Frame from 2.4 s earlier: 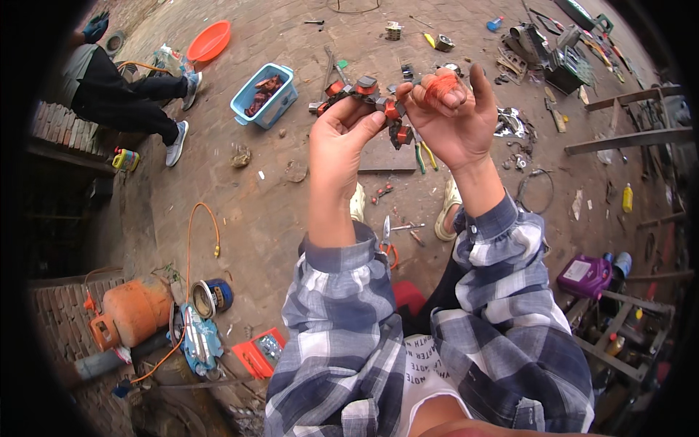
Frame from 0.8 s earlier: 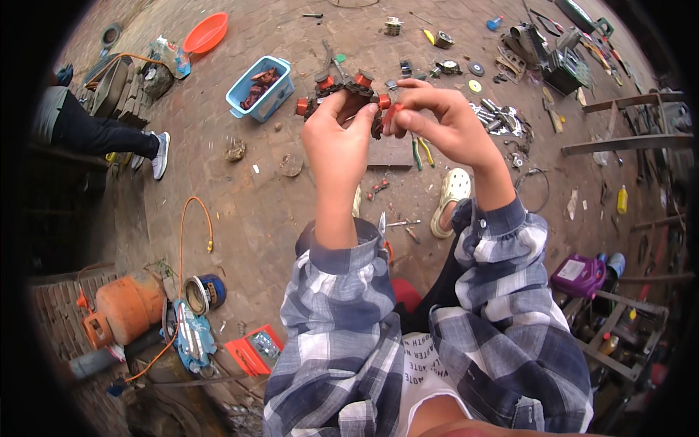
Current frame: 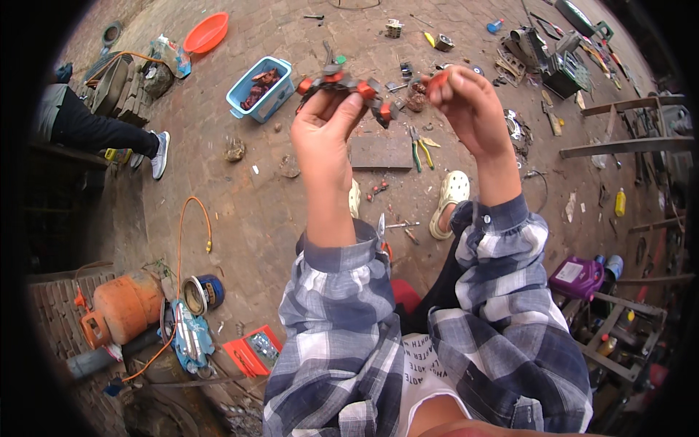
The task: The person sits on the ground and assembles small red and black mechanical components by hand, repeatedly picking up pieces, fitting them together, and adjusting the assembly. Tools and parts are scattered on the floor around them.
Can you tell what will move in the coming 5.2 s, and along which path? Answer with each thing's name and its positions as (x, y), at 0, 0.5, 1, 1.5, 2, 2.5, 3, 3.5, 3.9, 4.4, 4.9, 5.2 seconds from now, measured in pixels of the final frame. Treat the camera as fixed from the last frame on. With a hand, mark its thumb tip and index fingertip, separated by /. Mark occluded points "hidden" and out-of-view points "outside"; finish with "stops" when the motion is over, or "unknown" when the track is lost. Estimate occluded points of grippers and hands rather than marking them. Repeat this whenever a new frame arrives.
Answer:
black stator ring with red copper coils: (345, 91) (349, 93) (322, 95) (308, 99) (328, 106) (334, 110) (338, 111) (327, 112) (369, 112) (378, 115) (384, 114) (374, 111)
small coil of red copper wire: (438, 83) (472, 62) (464, 81) (491, 78) (524, 79) (539, 73) (513, 42) (486, 85) (465, 92) (436, 104) (456, 74) (428, 64)
left hand: (355, 96)/(348, 81) (371, 107)/(365, 98) (335, 100)/(326, 87) (312, 104)/(303, 88) (323, 97)/(320, 87) (358, 100)/(341, 86) (367, 110)/(346, 88) (349, 99)/(332, 86) (383, 95)/(383, 87) (413, 107)/(399, 102) (425, 121)/(408, 102) (411, 117)/(393, 98)
right hand: (455, 81)/(443, 92) (498, 63)/(482, 60) (449, 92)/(461, 82) (510, 79)/(491, 81) (542, 76)/(534, 79) (564, 75)/(561, 76) (490, 64)/(507, 42) (501, 78)/(491, 92) (484, 80)/(476, 99) (445, 100)/(437, 116) (481, 72)/(451, 70) (441, 81)/(428, 74)

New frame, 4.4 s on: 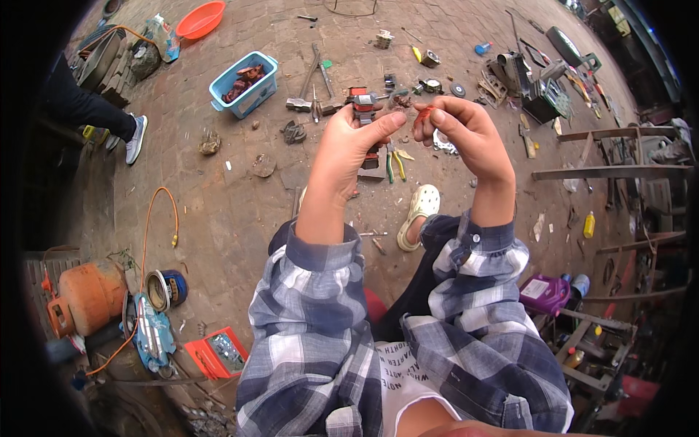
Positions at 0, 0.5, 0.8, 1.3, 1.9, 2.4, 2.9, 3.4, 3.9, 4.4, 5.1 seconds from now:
black stator ring with red copper coils: (365, 120) (371, 119) (361, 116) (357, 116) (353, 114) (354, 118) (352, 106) (333, 99) (333, 101) (337, 105) (342, 96)
small coil of red copper wire: (425, 116) (448, 89) (422, 76) (406, 82) (395, 91) (402, 115) (415, 90) (416, 88) (384, 106) (389, 143) (402, 94)
left hand: (401, 116)/(387, 109) (411, 130)/(396, 110) (398, 125)/(381, 106) (394, 123)/(377, 103) (388, 118)/(372, 102) (372, 102)/(370, 97) (346, 96)/(367, 85) (377, 113)/(351, 94) (374, 119)/(351, 105) (331, 95)/(345, 85) (358, 103)/(360, 80)
right hand: (434, 113)/(423, 127) (472, 89)/(444, 85) (432, 94)/(419, 86) (410, 111)/(400, 88) (400, 116)/(389, 95) (415, 104)/(408, 124) (420, 89)/(406, 91) (417, 93)/(406, 90) (386, 124)/(388, 114) (397, 151)/(393, 154) (399, 104)/(402, 105)

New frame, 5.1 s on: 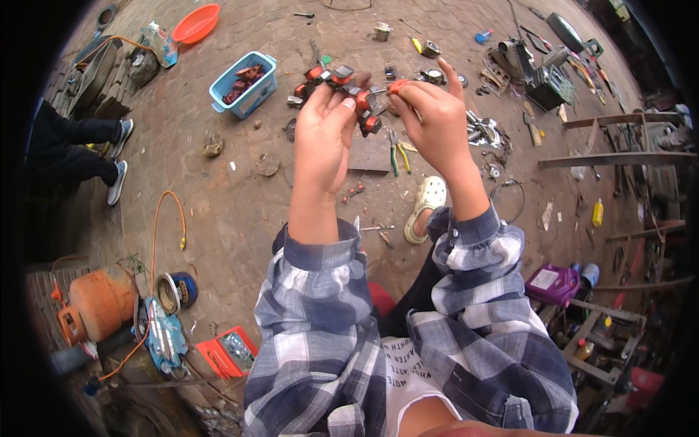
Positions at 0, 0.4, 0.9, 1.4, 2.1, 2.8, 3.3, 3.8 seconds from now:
black stator ring with red copper coils: (337, 93) (322, 88) (324, 93) (336, 93) (337, 92) (322, 94) (353, 93) (327, 89)
small coil of red copper wire: (399, 87) (376, 124) (420, 97) (390, 77) (397, 81) (389, 127) (432, 61) (381, 104)
left hand: (353, 99)/(355, 75) (351, 99)/(347, 76) (340, 91)/(338, 78) (364, 94)/(354, 83) (363, 98)/(357, 82) (356, 102)/(344, 83) (373, 107)/(371, 89) (356, 101)/(345, 73)
right hand: (396, 98)/(399, 98) (385, 132)/(380, 135) (439, 98)/(422, 108) (391, 89)/(385, 80) (396, 90)/(398, 90) (395, 134)/(394, 131) (441, 68)/(428, 61) (382, 115)/(386, 106)

